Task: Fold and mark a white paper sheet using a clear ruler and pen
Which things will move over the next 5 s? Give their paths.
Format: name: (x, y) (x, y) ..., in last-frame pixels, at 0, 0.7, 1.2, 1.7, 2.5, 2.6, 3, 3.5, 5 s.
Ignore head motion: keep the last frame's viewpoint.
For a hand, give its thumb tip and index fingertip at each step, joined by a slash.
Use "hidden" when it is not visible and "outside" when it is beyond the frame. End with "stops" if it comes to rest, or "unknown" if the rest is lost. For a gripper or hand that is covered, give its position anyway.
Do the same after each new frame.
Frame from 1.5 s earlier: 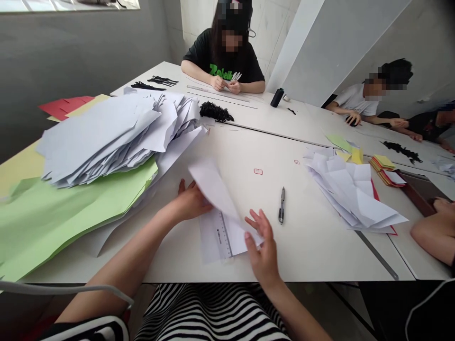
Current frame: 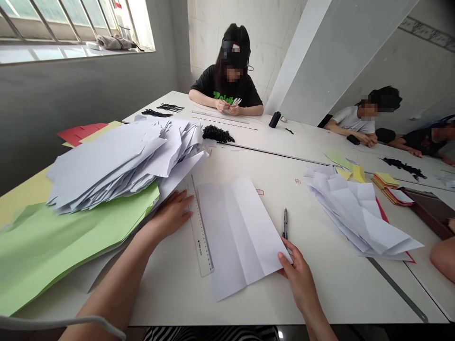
creased white paper sheet: (240, 233) (241, 229) (255, 222) (258, 209) (244, 228) (234, 246) (229, 239) (227, 236) (219, 237)
clear plastic ruler: (198, 224) (187, 231) (177, 238) (197, 199) (234, 248) (231, 245) (232, 245) (246, 236) (238, 232)
left hand: (189, 212)/(192, 198) (195, 208)/(199, 187) (199, 212)/(199, 189) (190, 208)/(196, 203) (238, 255)/(267, 250) (240, 252)/(265, 241) (247, 254)/(268, 240) (245, 214)/(243, 199) (237, 233)/(235, 211)
right hand: (281, 252)/(282, 239) (282, 257)/(289, 237) (303, 244)/(314, 227) (304, 216)/(313, 203) (282, 210)/(281, 195) (279, 210)/(278, 195) (271, 207)/(268, 193) (270, 210)/(270, 195) (263, 214)/(263, 199)

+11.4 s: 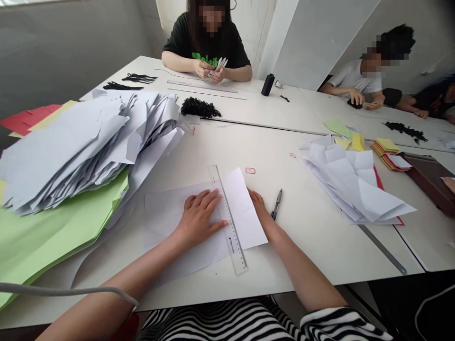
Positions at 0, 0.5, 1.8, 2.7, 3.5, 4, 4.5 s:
creased white paper sheet: (206, 225) (199, 228) (199, 230) (197, 228) (192, 231) stops
left hand: (226, 220)/(221, 198) (226, 223)/(222, 198) (214, 219)/(222, 205) (228, 223)/(221, 198) (222, 223)/(222, 202) stops
right hand: (238, 212)/(231, 194) (234, 214)/(223, 199) (254, 244)/(239, 237) (249, 234)/(236, 224) (233, 196)/(222, 192) (228, 184)/(219, 179) (230, 194)/(221, 185)

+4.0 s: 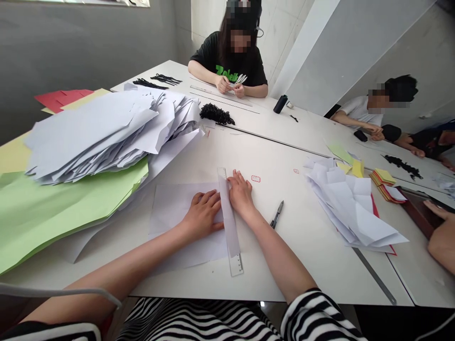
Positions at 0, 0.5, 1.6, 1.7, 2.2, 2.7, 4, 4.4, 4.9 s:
creased white paper sheet: (196, 225) (196, 226) (196, 225) (197, 225) (197, 225) (197, 224) (200, 228) (207, 224) (209, 220)
right hand: (235, 187)/(227, 181) (235, 197)/(228, 187) (242, 203)/(229, 194) (242, 207)/(230, 198) (246, 222)/(234, 213) (250, 236)/(236, 226) (232, 265)/(239, 237) (263, 234)/(271, 217) (257, 216)/(261, 198)

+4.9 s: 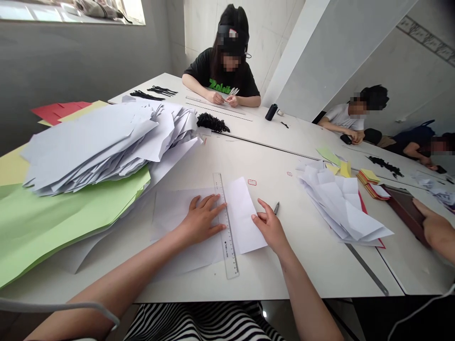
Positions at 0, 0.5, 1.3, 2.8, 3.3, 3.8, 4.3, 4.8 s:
creased white paper sheet: (210, 224) (221, 207) (222, 208) (225, 211) stops
clear plastic ruler: (225, 224) (210, 213) (216, 214) (219, 218) (219, 218) (219, 218) hidden hidden
left hand: (225, 226)/(228, 205) (209, 213)/(210, 196) (215, 216)/(216, 196) (217, 220)/(217, 200) stops
right hand: (256, 217)/(259, 200) (257, 195)/(255, 191) (258, 198)/(254, 194) stops

